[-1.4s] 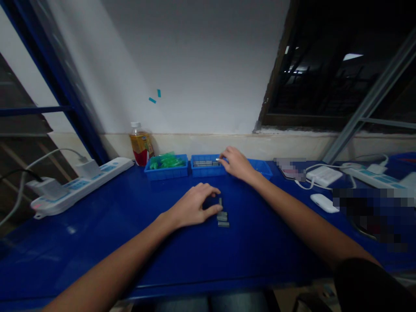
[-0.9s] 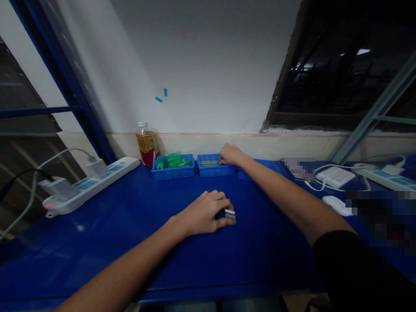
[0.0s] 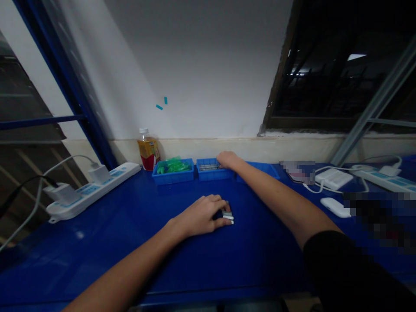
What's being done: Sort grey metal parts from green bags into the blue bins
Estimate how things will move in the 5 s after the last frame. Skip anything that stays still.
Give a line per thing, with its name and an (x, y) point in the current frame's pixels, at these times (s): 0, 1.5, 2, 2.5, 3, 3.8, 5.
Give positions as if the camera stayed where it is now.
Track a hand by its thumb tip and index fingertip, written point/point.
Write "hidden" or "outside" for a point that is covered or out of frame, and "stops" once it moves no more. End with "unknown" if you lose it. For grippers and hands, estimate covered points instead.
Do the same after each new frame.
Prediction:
grey metal part: (228, 214) (222, 193) (223, 159) hidden hidden hidden hidden
grey metal part: (229, 220) (229, 220) (224, 208) (223, 210) (218, 193) (225, 190) (225, 190)
left hand: (231, 223)/(231, 215) (222, 195)/(223, 194) (224, 214)/(225, 205) (223, 214)/(222, 210) (216, 193)/(215, 199) (220, 192)/(220, 191) (218, 191)/(220, 191)
right hand: (221, 167)/(219, 163) (224, 198)/(224, 197) (224, 160)/(226, 159) (223, 162)/(223, 158) (223, 184)/(220, 181) (226, 188)/(224, 194) (225, 193)/(223, 194)

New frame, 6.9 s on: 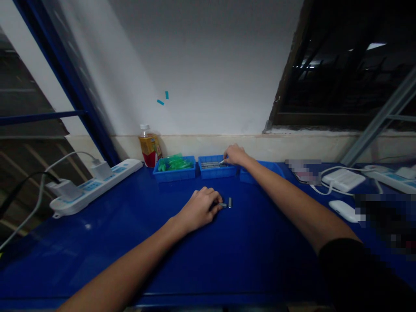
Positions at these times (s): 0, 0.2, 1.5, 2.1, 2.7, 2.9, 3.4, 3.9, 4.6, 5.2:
grey metal part: (222, 205) (222, 205) (222, 190) (222, 158) hidden hidden hidden hidden hidden hidden
grey metal part: (229, 203) (229, 203) (229, 203) (228, 198) (226, 193) (225, 192) (225, 189) stops
left hand: (221, 207)/(221, 205) (220, 207)/(220, 205) (220, 192)/(222, 192) (232, 201)/(230, 187) (223, 194)/(228, 189) (223, 190)/(226, 185) (227, 192)/(227, 191) (227, 191)/(226, 185) (227, 192)/(226, 186) (226, 189)/(225, 191)
right hand: (224, 161)/(225, 159) (225, 163)/(224, 160) (225, 190)/(224, 193) (222, 160)/(223, 158) (234, 165)/(230, 166) (228, 201)/(226, 194) (230, 191)/(227, 192) stops

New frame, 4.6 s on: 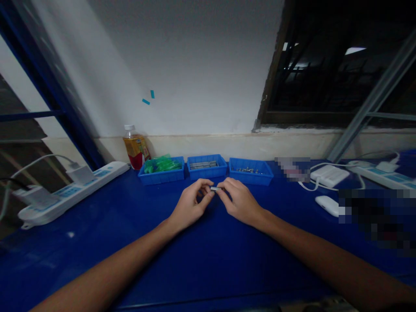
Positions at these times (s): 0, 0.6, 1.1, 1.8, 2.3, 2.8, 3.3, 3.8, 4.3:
blue plastic bin: (207, 166) (207, 166) (207, 166) (207, 166) (207, 166) (207, 166) (207, 164) (207, 185) (210, 189)
grey metal part: (215, 188) (215, 189) (214, 191) (194, 165) hidden hidden hidden hidden hidden
pile of grey metal parts: (204, 165) (204, 165) (204, 165) (204, 165) (204, 165) (204, 165) (204, 165) (208, 185) (214, 188)
left hand: (214, 193)/(213, 187) (213, 190)/(213, 192) (212, 188)/(211, 197) (211, 189)/(214, 196) (215, 195)/(216, 201) (219, 203)/(218, 204) (212, 181)/(212, 166) (211, 196)/(209, 187) (210, 184)/(207, 191)
right hand: (218, 191)/(216, 193) (217, 193)/(217, 193) (215, 197)/(215, 192) (196, 165)/(196, 164) (196, 157)/(199, 156) (244, 169)/(241, 168) (230, 177)/(235, 176) (240, 173)/(242, 177) (218, 204)/(217, 191)

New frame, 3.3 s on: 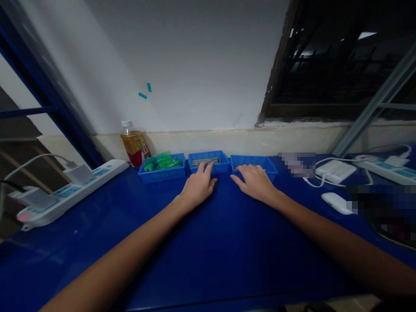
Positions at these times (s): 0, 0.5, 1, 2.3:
blue plastic bin: (209, 162) (209, 185) (212, 188) (213, 189)
pile of grey metal parts: (205, 161) (210, 183) (216, 186) (216, 186)
left hand: (214, 179)/(214, 164) (214, 196)/(211, 186) (212, 183)/(208, 190) (212, 185)/(206, 191)
right hand: (233, 175)/(237, 174) (243, 171)/(245, 175) (220, 203)/(219, 190) (220, 205)/(218, 197)

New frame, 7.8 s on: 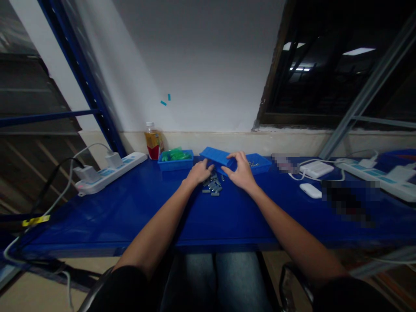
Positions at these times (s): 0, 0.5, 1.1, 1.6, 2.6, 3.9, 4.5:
blue plastic bin: (217, 159) (218, 144) (212, 154) stops
blue plastic bin: (255, 164) (255, 164) (255, 164) (249, 165) (234, 155) (252, 160) (246, 160)
pile of small silver screws: (253, 164) hidden hidden (248, 165) hidden (225, 183) (225, 183)
left hand: (213, 166)/(211, 164) (222, 171)/(220, 167) (225, 177)/(225, 171) (215, 172)/(214, 167) (240, 182)/(236, 167) (186, 160)/(184, 149) (183, 164)/(188, 156)
right hand: (224, 167)/(227, 160) (223, 140)/(227, 135) (225, 147)/(228, 147) (262, 165)/(264, 164) (244, 161)/(241, 157) (262, 162)/(264, 160) (258, 157)/(260, 162)

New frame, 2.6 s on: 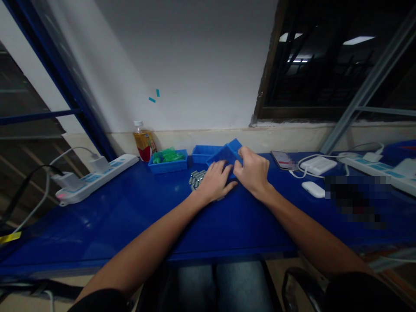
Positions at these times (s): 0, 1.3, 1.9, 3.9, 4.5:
blue plastic bin: (228, 156) (250, 158) (244, 158) stops
bunch of green plastic bags: (168, 156) (171, 155) (171, 157) (167, 141) (210, 180)
left hand: (237, 183)/(233, 167) (178, 161)/(177, 149) (177, 165)/(182, 157) (166, 148)/(173, 135) (207, 189)/(213, 171)
right hand: (241, 161)/(237, 156) (260, 160)/(263, 158) (256, 154)/(259, 160) stops

